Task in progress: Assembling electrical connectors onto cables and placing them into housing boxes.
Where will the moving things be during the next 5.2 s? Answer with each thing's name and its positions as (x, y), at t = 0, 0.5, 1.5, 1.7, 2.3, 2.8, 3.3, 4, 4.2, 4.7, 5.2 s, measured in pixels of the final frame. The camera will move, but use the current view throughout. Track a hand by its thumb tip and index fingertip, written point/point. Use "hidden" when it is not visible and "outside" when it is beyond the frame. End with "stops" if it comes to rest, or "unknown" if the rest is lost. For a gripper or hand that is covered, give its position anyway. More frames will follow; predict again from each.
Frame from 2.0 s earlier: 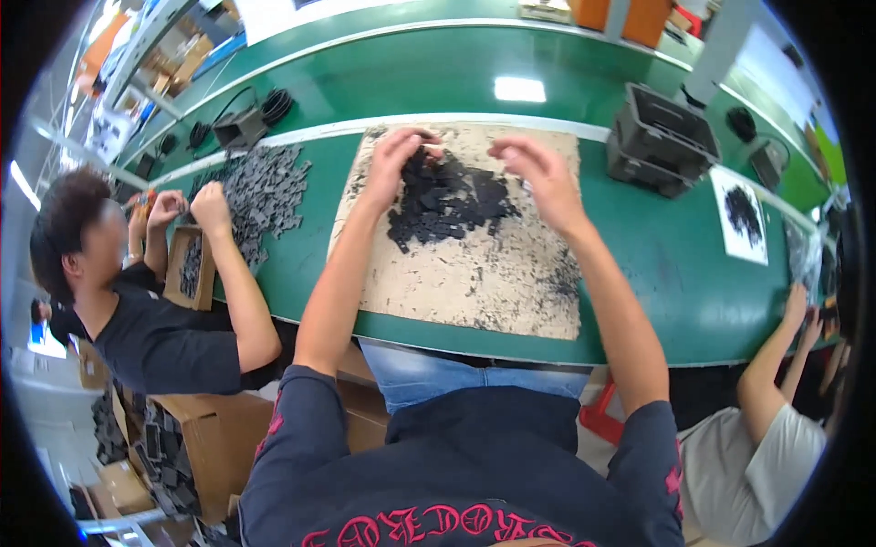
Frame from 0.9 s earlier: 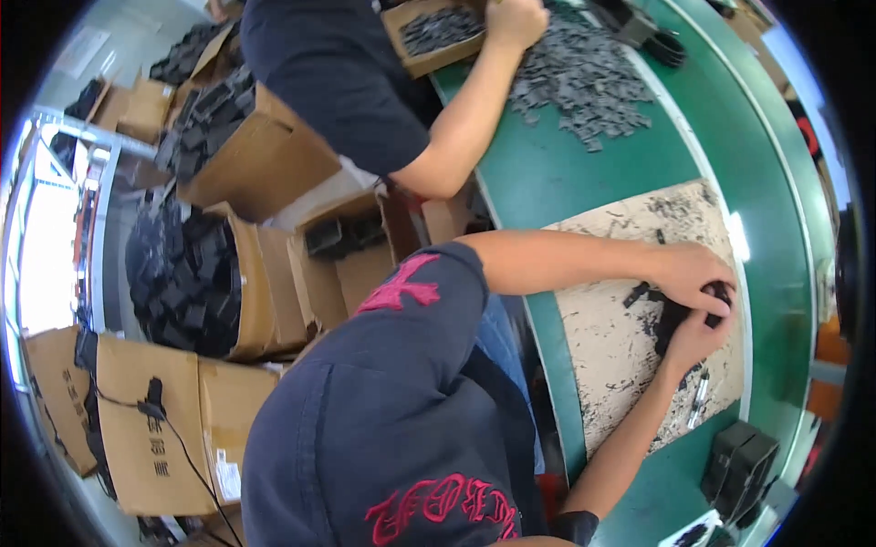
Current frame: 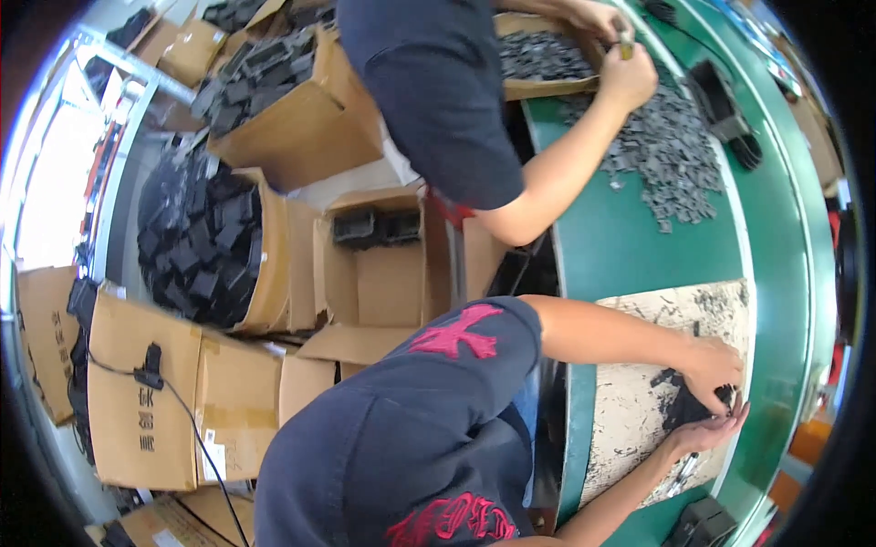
gray plastic housing box: (717, 98) (717, 98) (717, 98) (717, 98) (762, 185) (789, 344) (787, 304) stops
coiled black cable: (746, 148) (746, 148) (746, 148) (746, 148) (746, 148) (746, 148) (764, 184) (679, 460) (629, 497) (625, 498) (634, 516)
left hand: (716, 409)/(729, 387) (707, 392)/(727, 381) (725, 389)/(730, 381) (725, 395)/(738, 378) (732, 368)/(735, 358) (736, 347)/(733, 343) (742, 339)/(742, 332) (747, 156)/(762, 198) (748, 167)/(752, 209) (692, 375)/(696, 384) (658, 441)/(663, 444)
right hand: (737, 420)/(749, 401) (727, 414)/(736, 397) (751, 360)/(757, 353) (753, 206)/(759, 209) (801, 224)/(816, 200) (795, 384)/(795, 380) (764, 214)/(779, 205) (637, 489)/(672, 473) (577, 506)/(609, 497) (656, 390)/(660, 376) (667, 465)/(690, 450)

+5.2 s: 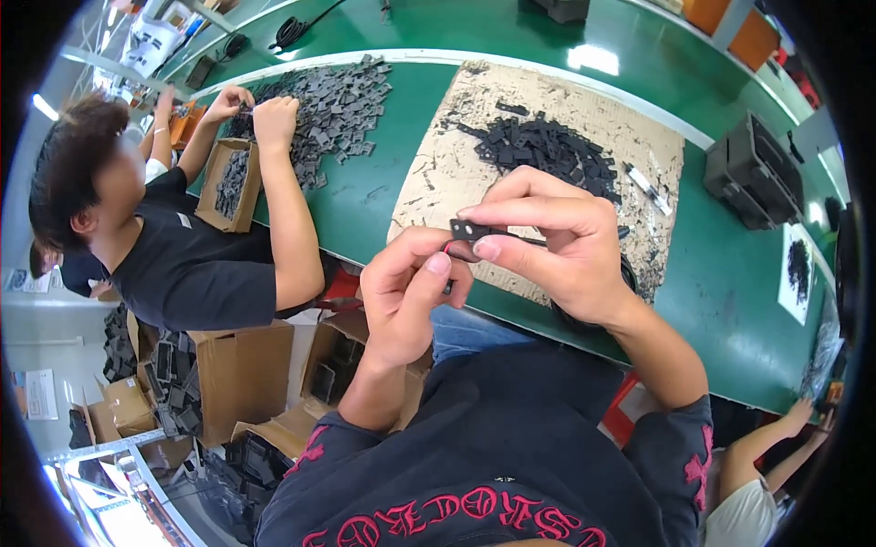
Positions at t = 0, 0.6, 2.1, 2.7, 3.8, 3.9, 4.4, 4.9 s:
coiled black cable: (602, 294) (596, 299) (588, 318) hidden (600, 287) (602, 290) (596, 287) (581, 304)
small black connector plate: (469, 231) (523, 272) (563, 278) (527, 292) (472, 251) (453, 246) (517, 251) (546, 270)
glue syringe: (647, 189) (647, 189) (647, 189) (647, 189) (647, 189) (651, 189) (672, 193) (610, 260)
left hand: (437, 257)/(460, 247) (492, 270)/(508, 281) (522, 303)/(519, 196) (516, 302)/(509, 278) (484, 272)/(470, 239) (456, 266)/(452, 238) (511, 274)/(508, 243) (541, 293)/(536, 263)
right hand: (485, 249)/(470, 216) (546, 279)/(532, 251) (561, 283)/(572, 256) (550, 302)/(556, 283) (644, 180)/(646, 168) (662, 191)/(672, 181) (708, 186)/(693, 164) (731, 217)/(707, 252)

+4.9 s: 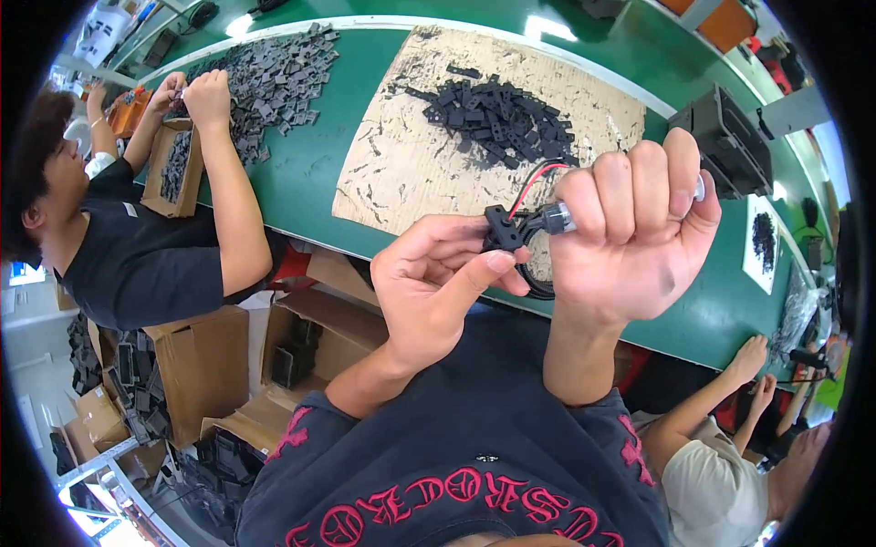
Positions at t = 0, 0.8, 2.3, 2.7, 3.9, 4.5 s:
coiled black cable: (541, 267) (541, 270) (543, 257) (543, 257) (545, 240) (531, 239)
small black connector plate: (501, 230) (518, 241) (515, 259) (513, 261) (531, 271) (536, 270)
glue syringe: (575, 213) (572, 231) (568, 228) hidden (567, 276) (567, 278)
left hand: (497, 255)/(490, 223) (513, 271)/(505, 233) (498, 282)/(506, 256) (497, 284)/(502, 256) (537, 291)/(511, 271) (542, 287)/(515, 266)
right hand: (707, 171)/(682, 207) (718, 199)/(685, 234) (690, 176)/(675, 221) unknown

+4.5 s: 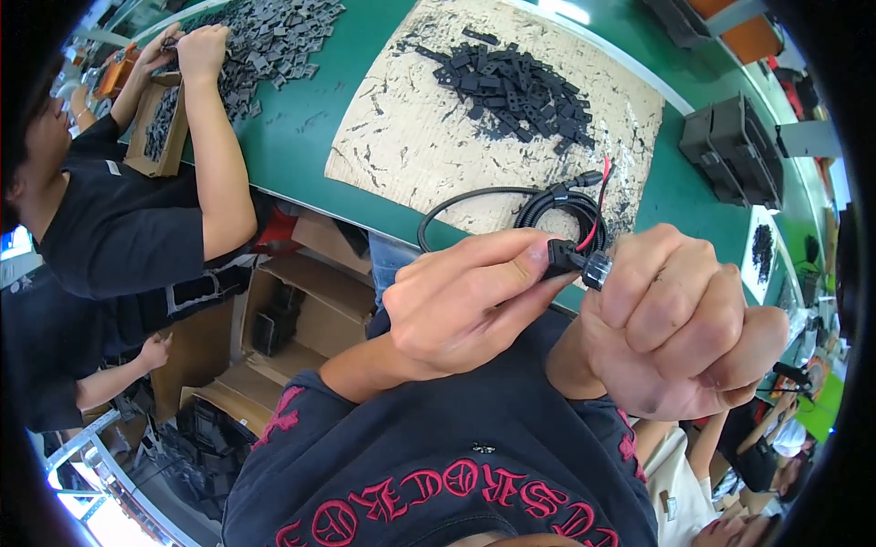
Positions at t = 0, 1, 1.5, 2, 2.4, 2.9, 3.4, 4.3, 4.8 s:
gray plastic housing box: (677, 19) (677, 19) (677, 19) (677, 19) (679, 28) (513, 52) (482, 106) (474, 174) (478, 212)
coiled black cable: (558, 222) (604, 249) (657, 262) (555, 257) (570, 256) (624, 263) (577, 284) (590, 297) (599, 309)
small black connector plate: (561, 257) (489, 173) (655, 180) (676, 287) (668, 280) (689, 176) (567, 107) (579, 138) (571, 173)
glue syringe: (600, 271) (657, 209) (667, 227) stops
left hand: (562, 276)/(542, 250) (499, 193)/(503, 172) (664, 203)/(665, 190) (667, 21)/(681, 8) (664, 15)/(670, 6) outside/(509, 2) (432, 30)/(455, 51) (457, 66)/(465, 79) (474, 107)/(471, 129)
right hand: (741, 404)/(710, 380) (651, 216)/(657, 202) (628, 229)/(682, 206) (667, 294)/(672, 284) (660, 285)/(670, 276) (679, 203)/(705, 186) (576, 144)/(598, 119) (604, 178)/(623, 150) (605, 209)/(613, 171)

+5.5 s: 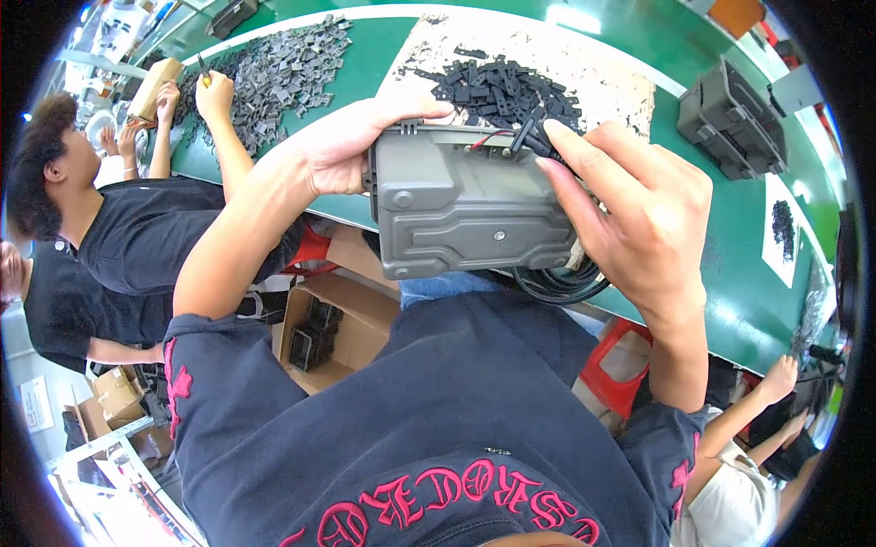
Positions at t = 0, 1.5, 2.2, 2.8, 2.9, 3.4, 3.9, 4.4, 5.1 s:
gray plastic housing box: (472, 201) (449, 149) (431, 162) (387, 174) (358, 161) (253, 130) (747, 275) (752, 259) (733, 264)
coiled black cable: (564, 271) (570, 255) (564, 220) (576, 250) (576, 240) (608, 335) (756, 321) (763, 324) (763, 324)
small black connector plate: (523, 135) (446, 150) (400, 167) (373, 178) (346, 166) (237, 142) hidden hidden hidden
left hand: (451, 107)/(455, 126) (400, 137)/(416, 139) (376, 164)/(387, 164) (329, 169)/(343, 170) (301, 161)/(318, 160) (204, 146)/(221, 131) (730, 210)/(724, 221) (726, 215)/(705, 219) (413, 200)/(417, 209)
right hand: (564, 169)/(563, 138) (465, 170)/(464, 148) (414, 178)/(419, 178) (497, 275)/(522, 244) (505, 293)/(534, 258) (581, 371)/(606, 330) (740, 323)/(757, 301) (735, 334)/(743, 315) unknown

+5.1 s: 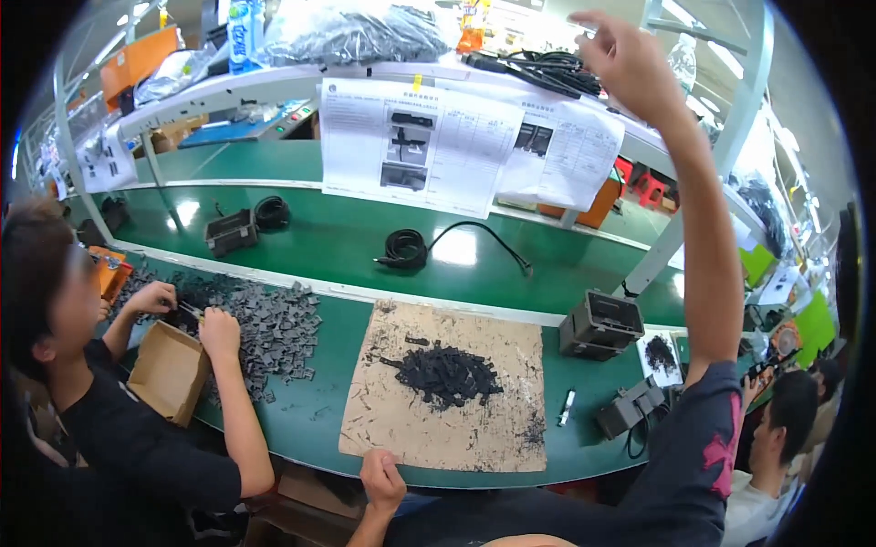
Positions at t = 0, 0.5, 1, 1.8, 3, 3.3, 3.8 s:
bunch of coiled black cables: (550, 71) (563, 82) (573, 78) (562, 20) (281, 321) hidden hidden
left hand: (389, 457)/(392, 463) (395, 457)/(384, 453) (397, 456)/(387, 451) (397, 459)/(388, 455) (372, 454)/(368, 448) (347, 508)/(353, 469) (371, 471)/(376, 463)
right hand: (581, 43)/(575, 26) (542, 79)/(546, 71) (543, 72)/(553, 70) outside unknown

